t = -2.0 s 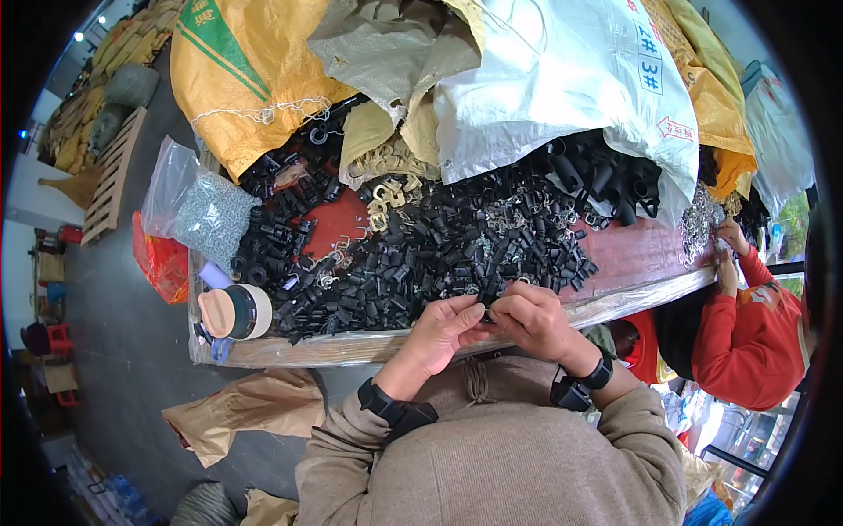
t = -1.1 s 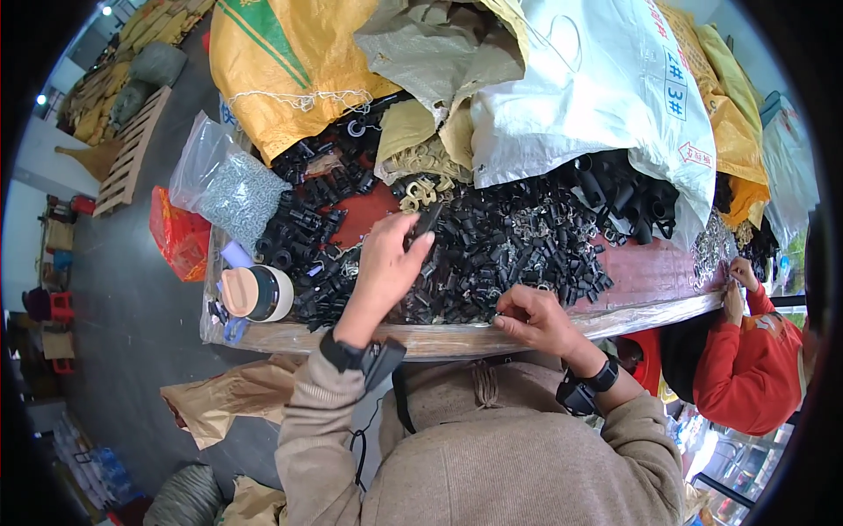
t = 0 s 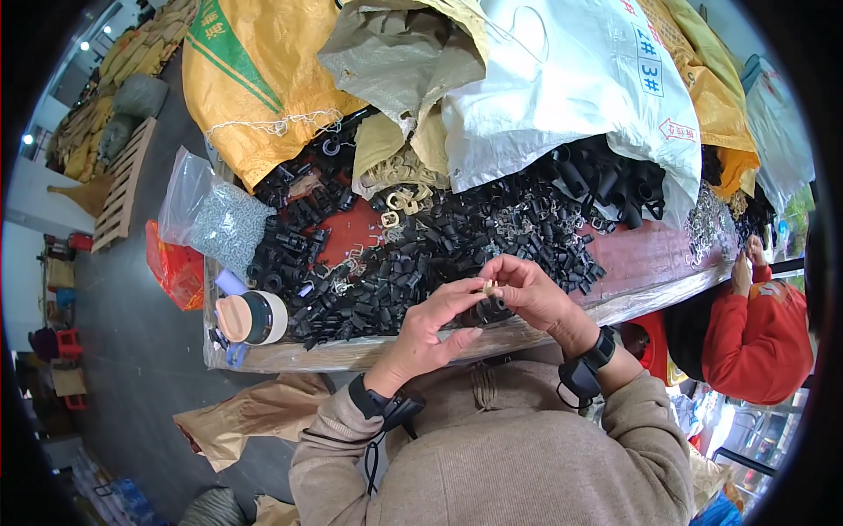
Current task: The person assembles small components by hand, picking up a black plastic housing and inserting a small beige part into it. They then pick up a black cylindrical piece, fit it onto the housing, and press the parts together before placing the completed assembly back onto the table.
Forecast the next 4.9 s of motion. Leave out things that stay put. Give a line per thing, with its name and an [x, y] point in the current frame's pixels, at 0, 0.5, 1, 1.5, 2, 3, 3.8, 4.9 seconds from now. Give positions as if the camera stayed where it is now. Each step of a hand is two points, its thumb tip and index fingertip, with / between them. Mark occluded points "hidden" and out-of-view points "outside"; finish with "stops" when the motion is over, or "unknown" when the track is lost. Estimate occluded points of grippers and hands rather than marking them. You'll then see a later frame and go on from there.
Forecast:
black plastic housing: [487, 310] [482, 295] [482, 311] [492, 378] [476, 363] [452, 324] [571, 280] [534, 279]
beige plastic ring: [491, 288] [491, 276] [507, 310] [501, 373] [471, 373] [449, 329] [571, 289] [531, 287]
left hand: [480, 332]/[484, 297] [478, 316]/[483, 286] [468, 312]/[481, 305] [488, 363]/[501, 361] [460, 375]/[478, 368] [439, 328]/[451, 321] [563, 290]/[564, 276] [523, 276]/[532, 274]
right hand: [495, 291]/[484, 277] [491, 287]/[485, 266] [508, 321]/[507, 284] [504, 389]/[495, 355] [522, 345]/[527, 324] [557, 266]/[550, 260] [590, 291]/[588, 265] [626, 229]/[638, 218]

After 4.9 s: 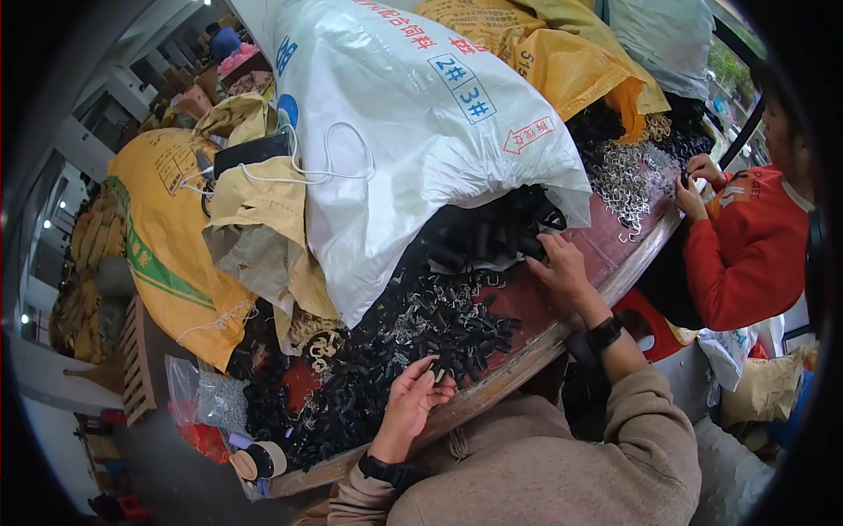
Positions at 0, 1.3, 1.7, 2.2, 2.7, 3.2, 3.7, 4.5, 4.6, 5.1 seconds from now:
black plastic housing: [440, 368] [455, 384] [449, 378] hidden hidden hidden hidden hidden hidden hidden
black cylindrical sleeve: [531, 246] [484, 368] [472, 374] [460, 379] [480, 395] hidden hidden hidden hidden hidden
black plastic housing: hidden hidden hidden hidden hidden hidden [304, 395] [400, 416] stops
left hand: [426, 372]/[439, 364] [456, 388]/[458, 371] [455, 384]/[452, 366] [443, 379]/[444, 364] [451, 394]/[451, 372] [293, 391]/[271, 383] [298, 394]/[293, 386] [386, 418]/[397, 396] [388, 422]/[398, 397] [397, 424]/[404, 401]
right hand: [534, 260]/[541, 241] [492, 329]/[495, 340] [480, 338]/[483, 345] [466, 362]/[458, 332] [492, 423]/[451, 385] [617, 364]/[619, 359] [478, 368]/[474, 365] [460, 375]/[459, 373] [459, 373]/[458, 370] [458, 368]/[459, 363]

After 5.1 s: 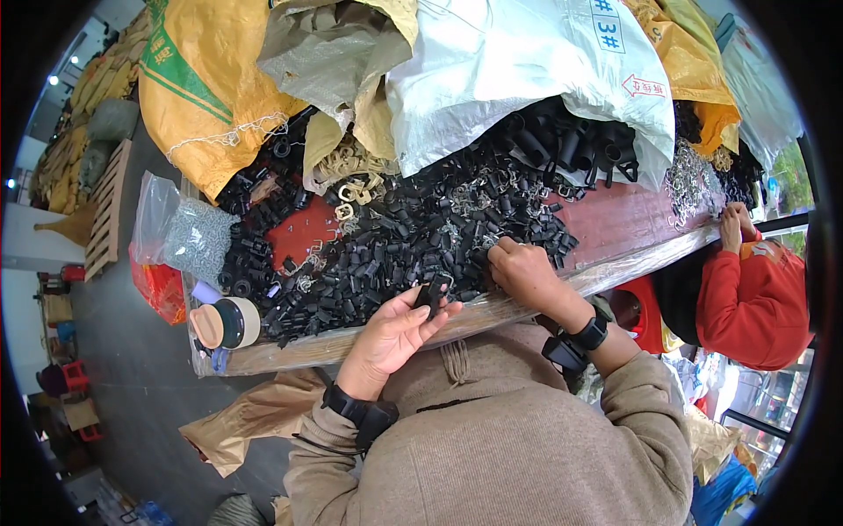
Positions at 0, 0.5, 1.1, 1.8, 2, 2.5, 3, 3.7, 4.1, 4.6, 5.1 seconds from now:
black plastic housing: [433, 295] [439, 287] [478, 290] [464, 289] [456, 287] [455, 279] [460, 281] [452, 274] [459, 284] [453, 288] [384, 272]
left hand: [427, 307]/[439, 283] [446, 299]/[450, 271] [463, 289]/[476, 277] [452, 293]/[465, 286] [445, 290]/[457, 283] [442, 285]/[454, 273] [445, 284]/[456, 272] [440, 281]/[451, 265] [446, 288]/[456, 273] [444, 291]/[452, 281] [380, 287]/[391, 274]
right hand: [498, 267]/[502, 262] [500, 271]/[500, 270] [488, 298]/[489, 292] [486, 280]/[490, 274] [497, 245]/[499, 239] [488, 261]/[494, 265] [479, 292]/[490, 293] [473, 278]/[479, 275] [476, 288]/[480, 283] [465, 297]/[469, 291] [389, 228]/[387, 219]

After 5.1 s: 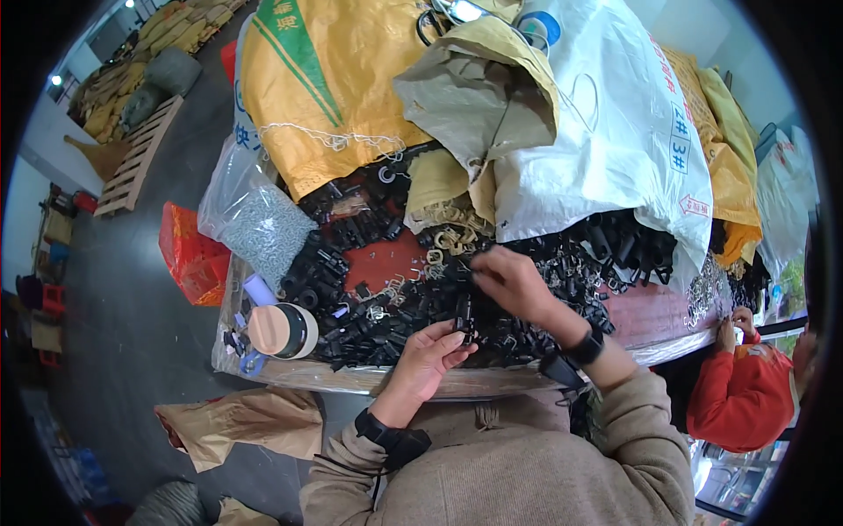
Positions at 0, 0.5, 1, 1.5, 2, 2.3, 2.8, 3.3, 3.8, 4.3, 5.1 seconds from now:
black plastic housing: [465, 323] [456, 304] [489, 313] [461, 321] [459, 328] [467, 330] [507, 365] [507, 362] [500, 355] [534, 360] [527, 334]
beige plastic ring: hidden [477, 298] [510, 310] [501, 305] [496, 284] [507, 303] [514, 364] [505, 370] [497, 364] [533, 366] [525, 339]
left hand: [460, 336]/[469, 327] [449, 321]/[457, 308] [477, 325]/[489, 312] [456, 330]/[463, 319] [457, 338]/[463, 327] [461, 341]/[466, 329] [498, 369]/[503, 355] [500, 372]/[506, 363] [493, 368]/[498, 357] [529, 372]/[531, 356] [522, 340]/[530, 338]
right hand: [480, 285]/[481, 277] [485, 298]/[484, 305] [521, 322]/[518, 330] [511, 318]/[514, 311] [507, 301]/[506, 294] [513, 305]/[511, 303] [523, 361]/[518, 361] [547, 341]/[551, 337] [564, 308]/[565, 307] [544, 375]/[545, 381] [589, 278]/[603, 259]

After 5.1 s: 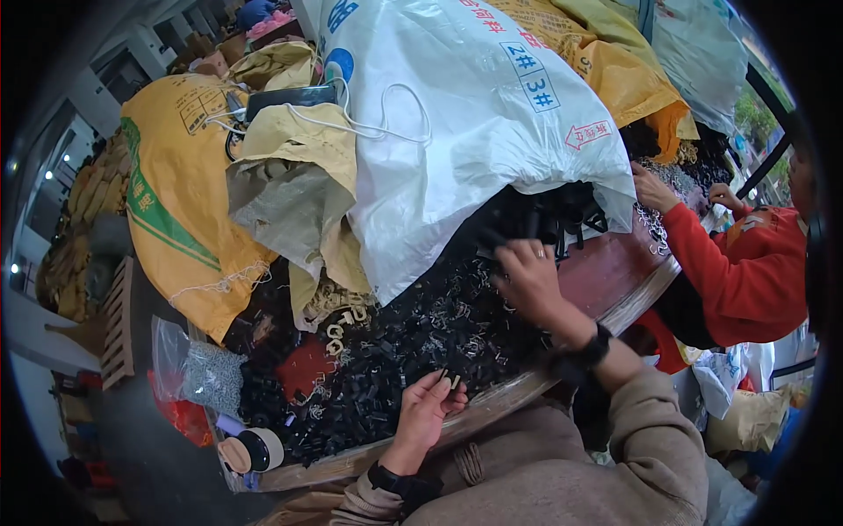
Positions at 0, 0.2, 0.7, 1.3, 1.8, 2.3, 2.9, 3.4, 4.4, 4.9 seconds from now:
black plastic housing: [450, 376] [450, 385] [457, 380] [467, 391] hidden hidden hidden hidden hidden hidden
beige plastic ring: [450, 381] [450, 389] [455, 383] [468, 391] hidden hidden hidden hidden hidden hidden
black cylindrical sleeve: hidden [503, 246] [482, 374] [488, 392] [502, 417] [581, 406] hidden hidden hidden hidden
black cylindrical sleeve: hidden hidden [512, 357] [514, 390] [516, 421] [604, 392] [511, 426] [511, 430] hidden hidden
left hand: [446, 385]/[457, 377] [443, 393]/[452, 383] [450, 385]/[453, 369] [475, 397]/[475, 382] [481, 405]/[479, 385] [430, 406]/[427, 381] [457, 397]/[455, 354] [498, 427]/[486, 348] [306, 333]/[291, 322] [300, 360]/[288, 348]
right hand: [500, 283]/[502, 259] [513, 264]/[513, 239] [501, 345]/[492, 341] [477, 371]/[478, 375] [516, 452]/[466, 406] [598, 401]/[598, 380] [530, 437]/[506, 409] [505, 463]/[490, 420] [546, 406]/[542, 396] [484, 352]/[484, 349]

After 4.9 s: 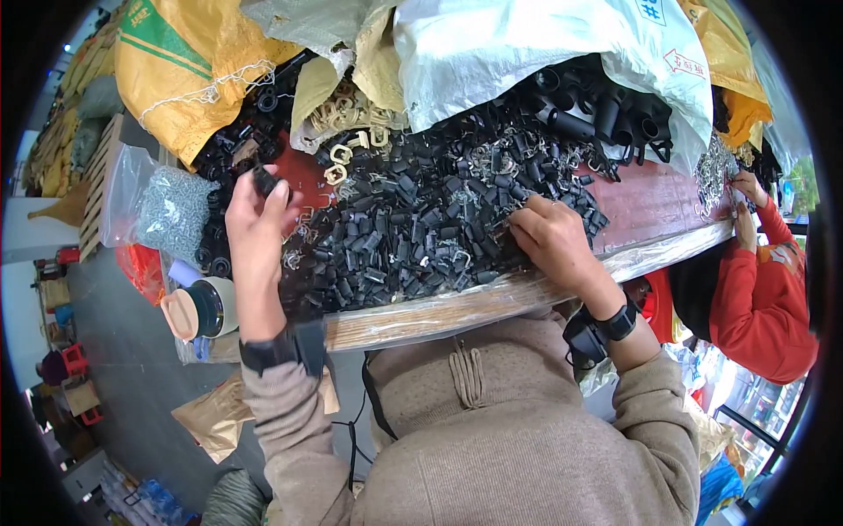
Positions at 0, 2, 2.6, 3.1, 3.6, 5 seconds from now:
black plastic housing: [266, 183] [455, 273] [453, 256] [451, 262] [456, 260] [454, 253]
left hand: [287, 187]/[275, 172] [490, 270]/[485, 269] [481, 250]/[483, 260] stops
right hand: [521, 229]/[522, 225] [498, 268]/[495, 272] [495, 258]/[499, 255] [497, 259]/[495, 265] [494, 261]/[495, 264] [490, 257]/[500, 250]

